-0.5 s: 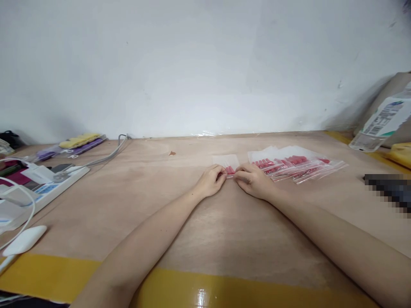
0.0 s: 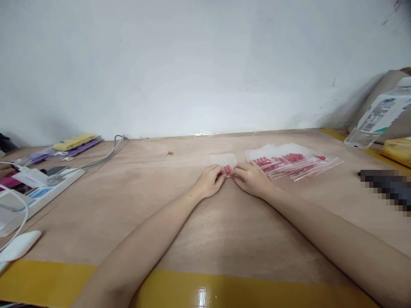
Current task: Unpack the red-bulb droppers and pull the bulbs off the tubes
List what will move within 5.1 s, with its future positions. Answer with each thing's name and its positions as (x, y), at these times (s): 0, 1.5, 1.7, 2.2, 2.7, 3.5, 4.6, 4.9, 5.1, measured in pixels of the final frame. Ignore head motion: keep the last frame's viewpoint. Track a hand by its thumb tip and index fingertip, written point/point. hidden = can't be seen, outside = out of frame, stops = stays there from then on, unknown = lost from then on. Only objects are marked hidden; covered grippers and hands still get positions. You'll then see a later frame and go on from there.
clear zip bag: (224, 165) (218, 177) (222, 177) (217, 180) (216, 180) (216, 179) (185, 177) (187, 177) (199, 177)
left hand: (225, 175)/(226, 178) (213, 162)/(213, 163) (220, 171)/(221, 165) (215, 190)/(221, 173) (215, 188)/(220, 172) (214, 185)/(216, 169) (208, 178)/(202, 167) (209, 178)/(203, 163) (215, 184)/(208, 163)
right hand: (235, 175)/(232, 176) (232, 182)/(235, 186) (238, 173)/(231, 170) (228, 178)/(228, 180) (223, 188)/(217, 177) (226, 174)/(223, 171) (234, 174)/(227, 168) (234, 174)/(231, 169) (231, 175)/(228, 172)

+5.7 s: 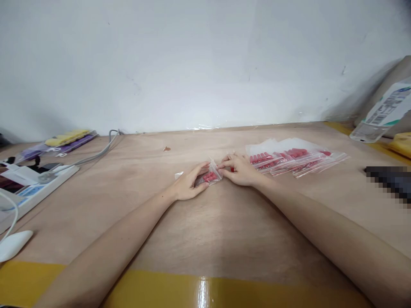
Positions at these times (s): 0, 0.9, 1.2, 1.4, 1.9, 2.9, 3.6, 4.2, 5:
clear zip bag: (204, 175) (204, 181) (205, 179) (204, 176) (171, 165) (157, 168) stops
clear zip bag: hidden hidden hidden hidden hidden (262, 157) (259, 154) (219, 168) (204, 200)
bunch of three red-bulb droppers: (208, 177) (213, 180) (215, 175) (222, 167) stops
bunch of three red-bulb droppers: hidden hidden hidden hidden hidden hidden hidden (226, 164) (210, 195)
left hand: (208, 185)/(212, 162) (211, 187)/(215, 172) (210, 187)/(213, 171) (208, 185)/(210, 169) (184, 168)/(174, 176) (224, 173)/(223, 159) (224, 174)/(222, 157) (191, 142)/(197, 141) (217, 182)/(225, 184)
right hand: (220, 170)/(217, 170) (220, 183)/(216, 181) (219, 179)/(216, 175) (228, 163)/(228, 160) (224, 163)/(216, 164) (227, 171)/(224, 165) (263, 163)/(262, 163) (237, 150)/(242, 157) (228, 198)/(226, 186)

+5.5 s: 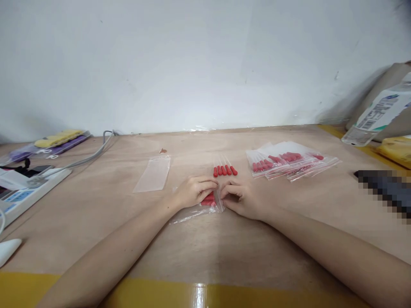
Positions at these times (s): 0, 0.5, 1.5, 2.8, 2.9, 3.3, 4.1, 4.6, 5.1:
clear zip bag: (199, 204) (200, 206) (192, 206) (221, 191) (221, 191) (222, 192) (218, 194) stops
pair of red-bulb droppers: hidden hidden hidden (213, 188) (213, 188) (211, 184) (184, 152) (210, 170) (210, 167)
bunch of three red-bulb droppers: (206, 201) (207, 202) (194, 197) (214, 198) stops
left hand: (213, 188)/(218, 190) (217, 192)/(219, 193) (198, 177)/(196, 180) (214, 196)/(210, 191) (214, 196)/(207, 191) (211, 192)/(209, 184) (183, 154)/(183, 152) (210, 177)/(213, 169) (218, 174)/(216, 164)
right hand: (224, 200)/(223, 203) (224, 195)/(222, 199) (227, 195)/(220, 186) (232, 200)/(229, 191) (233, 200)/(229, 191) (233, 201)/(229, 190) (234, 203)/(227, 195) stops

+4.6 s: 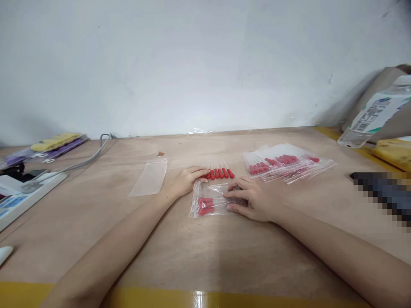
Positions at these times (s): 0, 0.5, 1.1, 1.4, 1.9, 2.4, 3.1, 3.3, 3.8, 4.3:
bunch of three red-bulb droppers: (210, 205) (210, 205) (210, 205) (211, 199) (209, 197) (206, 198) (191, 193) (161, 184) (193, 165) (198, 170)
left hand: (207, 181)/(210, 172) (214, 178)/(213, 167) (195, 195)/(202, 192) (204, 211)/(212, 189) (206, 203)/(215, 189) (203, 203)/(212, 192) (187, 195)/(192, 189) (159, 182)/(162, 176) (191, 168)/(196, 166) (196, 178)/(200, 167)
right hand: (230, 208)/(224, 198) (230, 208)/(224, 197) (231, 203)/(228, 196) (230, 200)/(230, 195) (230, 198)/(230, 193) (230, 200)/(229, 193) (230, 199)/(228, 193) (230, 200)/(228, 193) (230, 203)/(225, 195) (230, 203)/(224, 195)

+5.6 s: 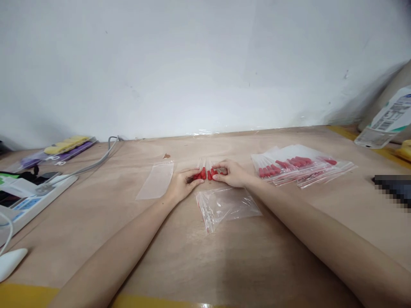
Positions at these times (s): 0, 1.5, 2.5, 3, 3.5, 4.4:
clear zip bag: (227, 206) (224, 210) (218, 201) (155, 182) (159, 177) (156, 179)
clear zip bag: (266, 167) (266, 167) (266, 167) (265, 165) (254, 171) (247, 199)
bunch of three red-bulb droppers: hidden hidden hidden hidden (248, 174) (240, 194)
left hand: (204, 180)/(204, 172) (208, 203)/(199, 191) (207, 204)/(200, 199) (148, 164)/(147, 154) (161, 160)/(156, 153) (231, 193)/(222, 194)
right hand: (213, 177)/(211, 169) (235, 213)/(226, 192) (237, 208)/(231, 190) (270, 178)/(263, 176) (253, 184)/(244, 182) (240, 205)/(234, 184)

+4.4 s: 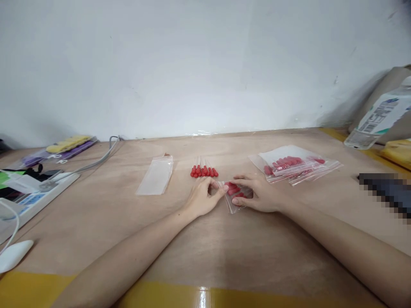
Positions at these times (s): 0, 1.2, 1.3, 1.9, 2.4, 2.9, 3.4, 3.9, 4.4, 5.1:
bunch of three red-bulb droppers: (236, 190) (236, 200) (235, 198) (233, 199) (233, 194) (234, 194) (235, 192) (236, 192) (198, 172) (208, 165)
left hand: (227, 189)/(219, 191) (228, 192)/(223, 198) (227, 190)/(222, 197) (218, 190)/(216, 197) (219, 192)/(225, 191) (223, 189)/(225, 183) (232, 199)/(234, 193) (234, 197)/(240, 193) (194, 171)/(195, 168) (210, 169)/(214, 170)
right hand: (235, 200)/(230, 182) (226, 189)/(225, 192) (228, 187)/(226, 192) (227, 187)/(226, 193) (234, 177)/(232, 178) (250, 201)/(243, 189) (250, 193)/(240, 186) stops

